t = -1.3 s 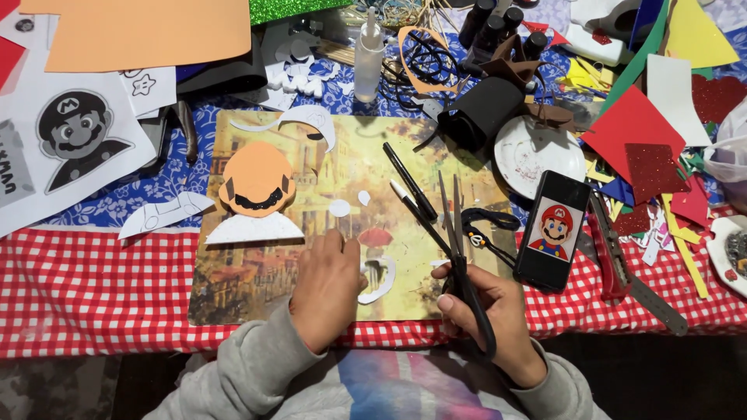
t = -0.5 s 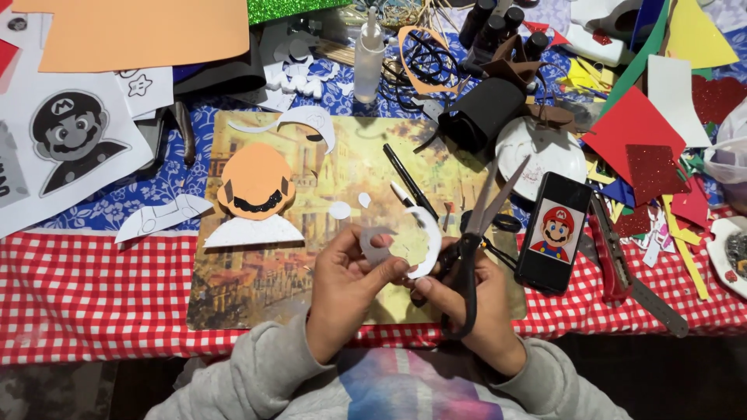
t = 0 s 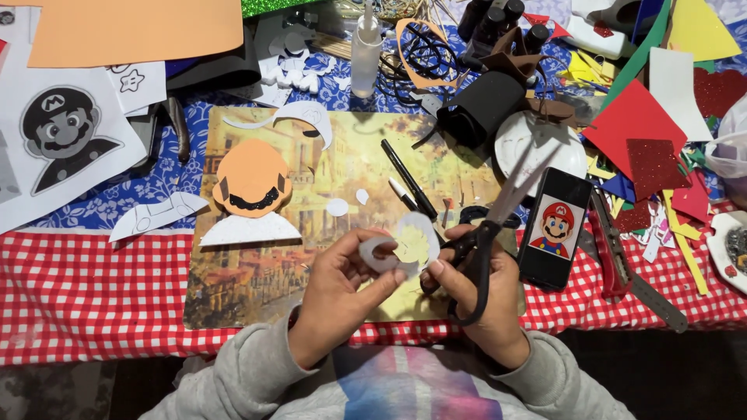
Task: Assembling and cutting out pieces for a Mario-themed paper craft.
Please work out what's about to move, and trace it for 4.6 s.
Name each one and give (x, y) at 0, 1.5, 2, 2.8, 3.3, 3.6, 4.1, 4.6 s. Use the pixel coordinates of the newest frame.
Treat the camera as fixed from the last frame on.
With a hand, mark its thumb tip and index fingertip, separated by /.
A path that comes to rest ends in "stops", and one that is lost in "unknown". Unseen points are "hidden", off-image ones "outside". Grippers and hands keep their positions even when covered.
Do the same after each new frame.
black-handled scissors: (487, 231) (412, 289) (415, 285) (414, 285) (415, 286) (415, 288) (415, 291) (415, 295)
gray paper face template with holes: (402, 246) (401, 239) (414, 255) (414, 258) (414, 260) (414, 260) (413, 262) (410, 267)
left hand: (399, 277)/(391, 247) (378, 247)/(374, 235) (391, 257)/(388, 245) (393, 260)/(390, 250) (392, 261)/(389, 249) (392, 262)/(389, 250) (390, 263)/(387, 249) (386, 267)/(386, 249)
right hand: (437, 266)/(447, 235) (412, 345)/(392, 305) (420, 334)/(393, 297) (422, 334)/(393, 301) (415, 334)/(394, 300) (413, 335)/(395, 301) (417, 336)/(398, 306) (412, 341)/(399, 309)

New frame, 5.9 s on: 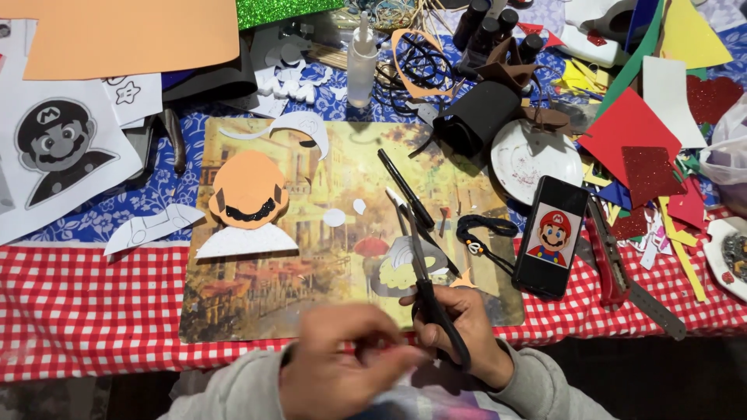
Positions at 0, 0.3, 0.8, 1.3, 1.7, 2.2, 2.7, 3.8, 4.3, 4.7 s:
left hand: (406, 337)/(388, 327) (404, 279)/(401, 274) (394, 267)/(401, 268) (393, 267)/(394, 275) (393, 269)/(395, 279) (392, 267)/(391, 277) (390, 271)/(385, 280) (392, 274)/(390, 280) (399, 279)/(395, 280) (393, 270)/(393, 278)
right hand: (425, 332)/(406, 307) (421, 334)/(404, 311) (420, 335)/(399, 310) (422, 339)/(400, 313) (421, 341)/(400, 314) (424, 341)/(400, 314) (422, 344)/(400, 318) (425, 346)/(401, 320) stops

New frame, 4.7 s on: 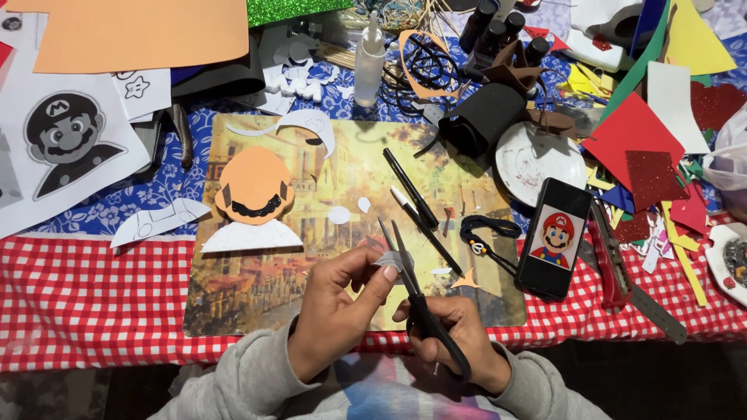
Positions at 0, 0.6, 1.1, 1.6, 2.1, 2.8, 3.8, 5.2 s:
left hand: (392, 271)/(392, 279) (391, 271)/(389, 276) (386, 270)/(382, 276) (391, 273)/(388, 271) (390, 264)/(389, 265) (392, 269)/(390, 276) (386, 275)/(375, 284) (385, 279)/(377, 284)

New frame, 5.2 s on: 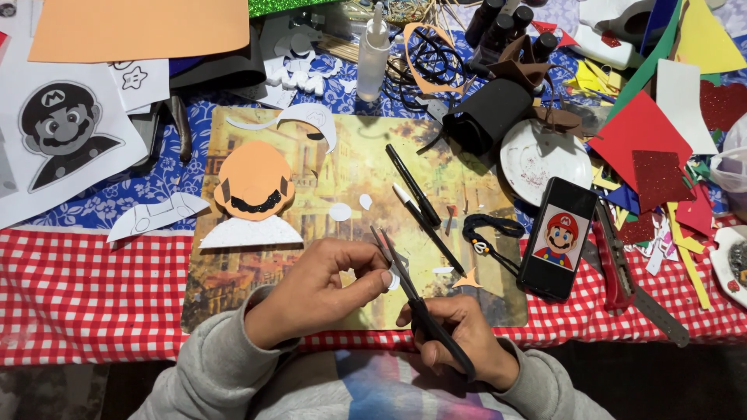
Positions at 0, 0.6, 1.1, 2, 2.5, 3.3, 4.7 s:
black-handled scissors: (414, 302) (414, 303) (414, 302) (411, 302) (467, 263) (466, 183) (475, 181)
gray paper face template with holes: (400, 266) (400, 266) (400, 266) (400, 266) (425, 212) (450, 133) (444, 107)
small gray paper eye cutout: (390, 270) hidden hidden hidden (379, 254) (357, 243) (348, 241)
white foam sheet: (683, 105) (683, 105) (683, 105) (683, 105) (683, 105) (683, 105) (681, 79)
left hand: (387, 280)/(378, 284) (384, 281)/(375, 289) (380, 278)/(371, 287) (380, 275)/(368, 285) (372, 256)/(367, 261) (351, 248)/(352, 245) (343, 246)/(344, 243)
right hand: (427, 356)/(405, 326) (423, 353)/(406, 327) (422, 351)/(405, 327) (417, 349)/(403, 326) (450, 293)/(448, 274) (464, 220)/(486, 178) (660, 94)/(686, 90)

